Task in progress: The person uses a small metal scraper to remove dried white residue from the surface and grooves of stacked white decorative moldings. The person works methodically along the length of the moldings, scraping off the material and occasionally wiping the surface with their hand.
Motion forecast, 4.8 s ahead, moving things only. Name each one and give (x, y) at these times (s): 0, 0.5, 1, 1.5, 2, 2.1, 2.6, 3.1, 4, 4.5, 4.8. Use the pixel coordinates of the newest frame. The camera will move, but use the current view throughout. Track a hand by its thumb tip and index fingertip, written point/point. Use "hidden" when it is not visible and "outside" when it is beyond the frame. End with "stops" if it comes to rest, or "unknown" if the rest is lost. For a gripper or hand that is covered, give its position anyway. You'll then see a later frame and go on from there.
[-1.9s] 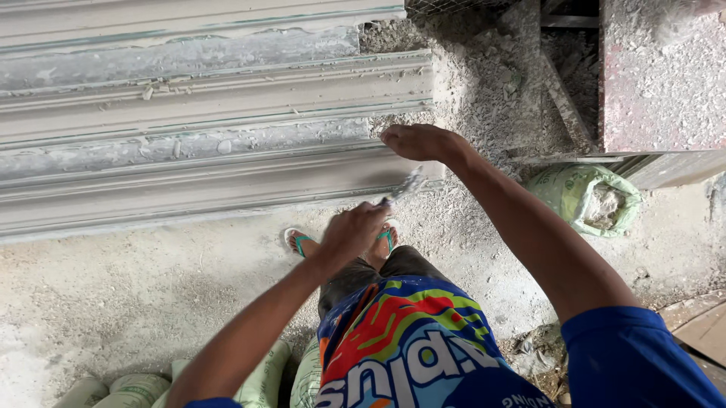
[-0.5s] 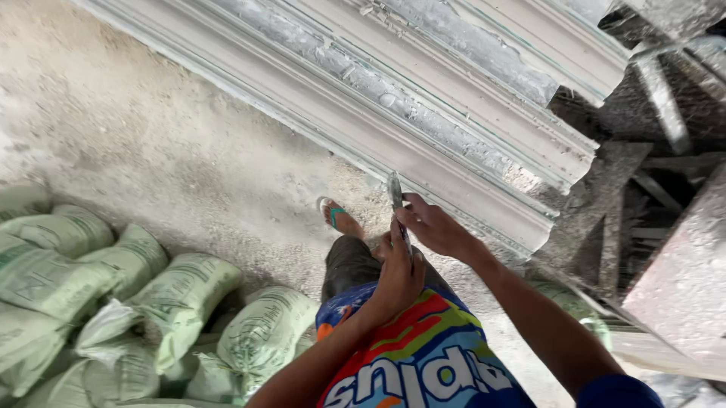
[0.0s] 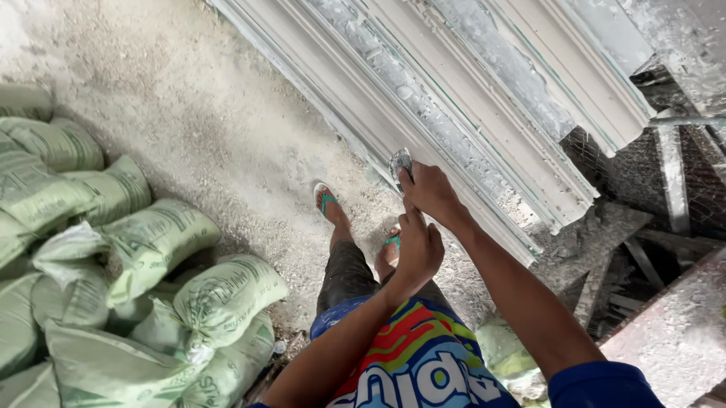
small metal scraper: (403, 176) (341, 109) outside outside outside outside outside outside outside outside outside
left hand: (430, 226)/(406, 193) (363, 156)/(345, 130) (234, 25)/(217, 7) outside outside outside outside outside outside outside outside
right hand: (396, 170)/(411, 184) (333, 103)/(353, 120) outside/(243, 4) outside outside outside outside outside outside outside outside

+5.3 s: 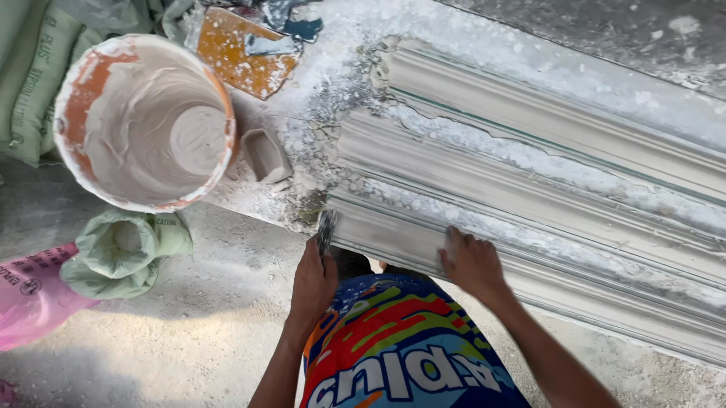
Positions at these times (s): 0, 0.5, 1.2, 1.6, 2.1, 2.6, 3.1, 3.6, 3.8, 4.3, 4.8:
small metal scraper: (324, 233) (326, 171) (333, 155) (329, 147) (330, 155) (323, 146) (297, 165) (324, 160) (335, 149) (335, 154) (341, 146)
left hand: (327, 255)/(319, 235) (319, 195)/(319, 173) (318, 183)/(324, 162) (326, 176)/(327, 158) (317, 177)/(325, 158) (315, 176)/(316, 151) (299, 181)/(289, 167) (317, 187)/(318, 158) (320, 178)/(327, 154) (318, 176)/(329, 152) (322, 167)/(331, 150)
right hand: (440, 254)/(450, 230) (323, 142)/(334, 129) (335, 122)/(336, 131) (329, 112)/(333, 124) (353, 106)/(342, 119) (347, 99)/(338, 115) (316, 119)/(321, 133) (349, 122)/(348, 138) (348, 124)/(356, 123) (359, 119)/(352, 120) (358, 119)/(352, 112)

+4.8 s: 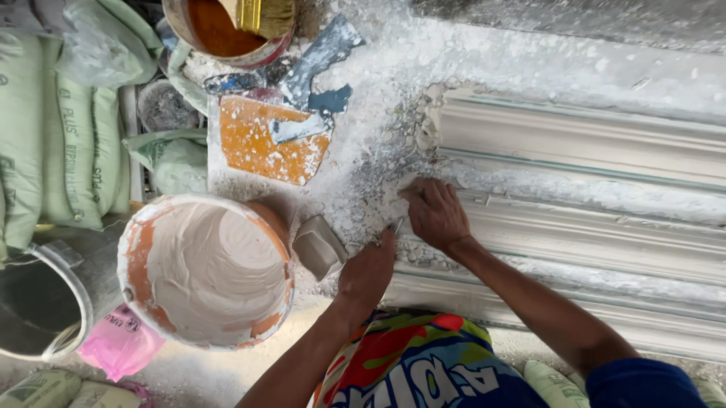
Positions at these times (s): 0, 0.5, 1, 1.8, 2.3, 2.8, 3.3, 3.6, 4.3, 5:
small metal scraper: (395, 229) (386, 233) (393, 229) (397, 218) (391, 224) (389, 219) (388, 228) (393, 219) (399, 209) (384, 225)
left hand: (379, 259)/(384, 234) (373, 267)/(375, 232) (375, 259)/(383, 230) (394, 255)/(385, 220) (380, 258)/(382, 227) (389, 239)/(381, 213) (384, 252)/(382, 228) (382, 254)/(382, 221) (403, 243)/(387, 209) (384, 257)/(372, 229)
right hand: (411, 200)/(402, 193) (406, 208)/(402, 200) (401, 203)/(405, 199) (406, 204)/(408, 198) (403, 207)/(407, 199) (403, 205)/(404, 196) (402, 205)/(405, 201) (403, 203)/(406, 200) (402, 201)/(406, 194) (386, 209)/(400, 207)

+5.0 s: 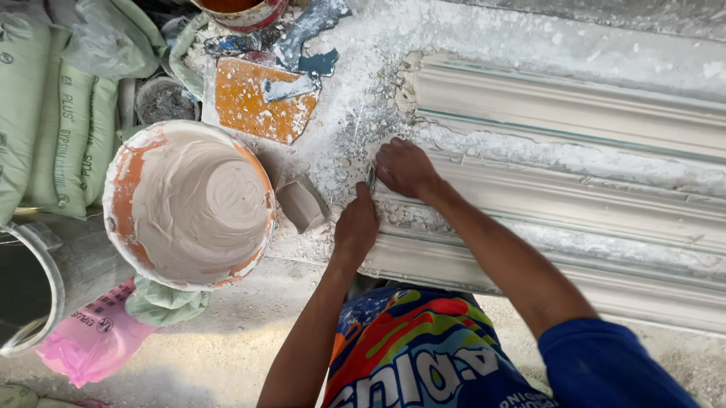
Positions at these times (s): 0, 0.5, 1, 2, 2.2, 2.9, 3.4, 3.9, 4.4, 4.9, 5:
small metal scraper: (371, 179) (375, 182) (381, 163) (382, 175) (384, 160) (391, 164) (464, 200) (520, 186) (449, 167) (531, 179) (529, 186)
left hand: (370, 209)/(359, 185) (368, 213)/(365, 186) (377, 184)/(373, 161) (359, 204)/(369, 174) (370, 189)/(376, 161) (376, 164)/(374, 160) (474, 207)/(476, 198) (504, 203)/(512, 180) (428, 180)/(431, 169) (549, 203)/(522, 181) (543, 203)/(545, 197)
right hand: (373, 165)/(387, 167) (393, 167)/(405, 179) (398, 163)/(408, 171) (403, 167)/(411, 177) (403, 166)/(410, 176) (400, 173)/(407, 176) (521, 226)/(514, 215) (555, 204)/(539, 188) (481, 177)/(461, 162) (544, 214)/(551, 194) (525, 255)/(531, 214)

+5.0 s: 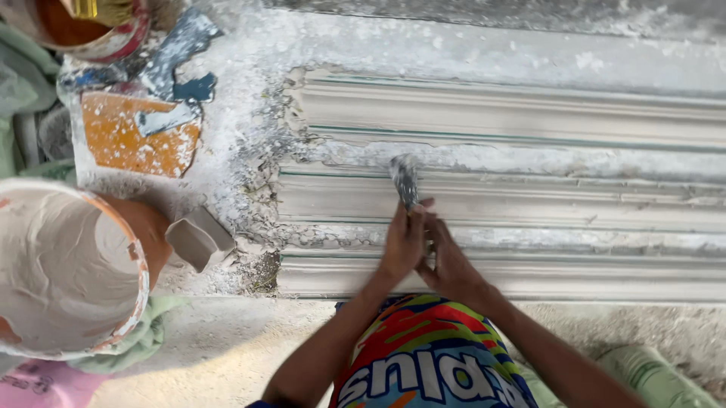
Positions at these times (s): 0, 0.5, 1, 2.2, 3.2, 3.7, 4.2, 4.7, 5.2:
small metal scraper: (407, 190) (395, 181) (548, 192) outside outside outside outside outside outside
left hand: (418, 208)/(424, 199) (375, 182)/(394, 168) (532, 193)/(538, 185) outside outside outside outside outside outside
right hand: (413, 260)/(414, 217) (608, 252)/(615, 242) (627, 253)/(644, 238) outside outside outside outside outside outside

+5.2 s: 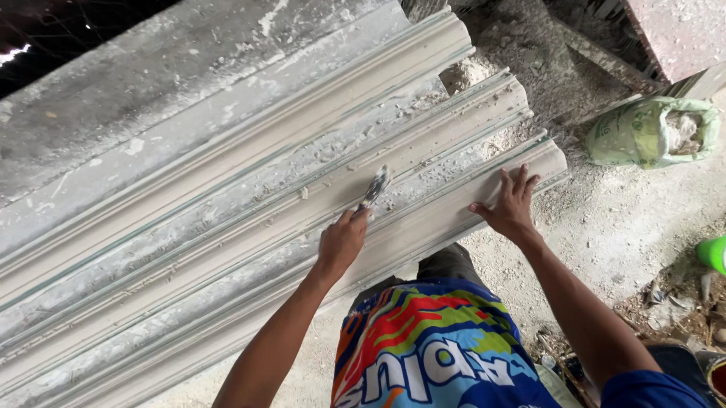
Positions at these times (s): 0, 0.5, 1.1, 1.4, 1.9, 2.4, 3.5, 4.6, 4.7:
small metal scraper: (373, 190) (492, 127) (487, 163) (405, 305) outside outside outside outside outside
left hand: (365, 224)/(369, 212) (487, 156)/(492, 146) (484, 197)/(479, 172) (423, 308)/(397, 303) outside outside outside outside outside
right hand: (465, 212)/(502, 169) (524, 185)/(535, 155) (572, 140)/(573, 119) (492, 166)/(501, 173) (306, 299)/(299, 288) outside outside outside outside

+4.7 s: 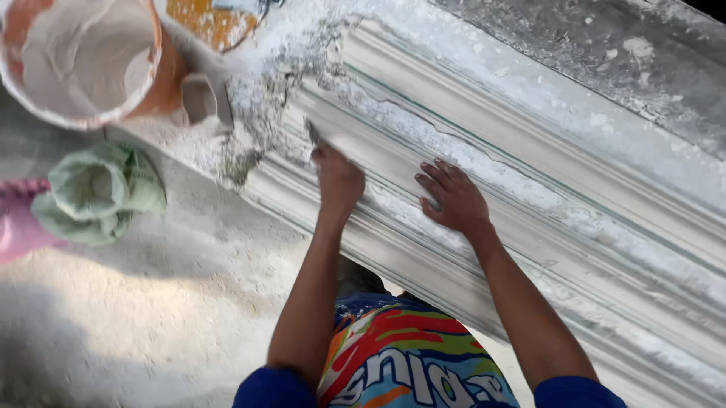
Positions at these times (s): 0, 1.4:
small metal scraper: (312, 136) (445, 189)
left hand: (345, 170)/(320, 145) (412, 208)/(429, 205)
right hand: (420, 199)/(416, 177) (472, 264)/(503, 245)

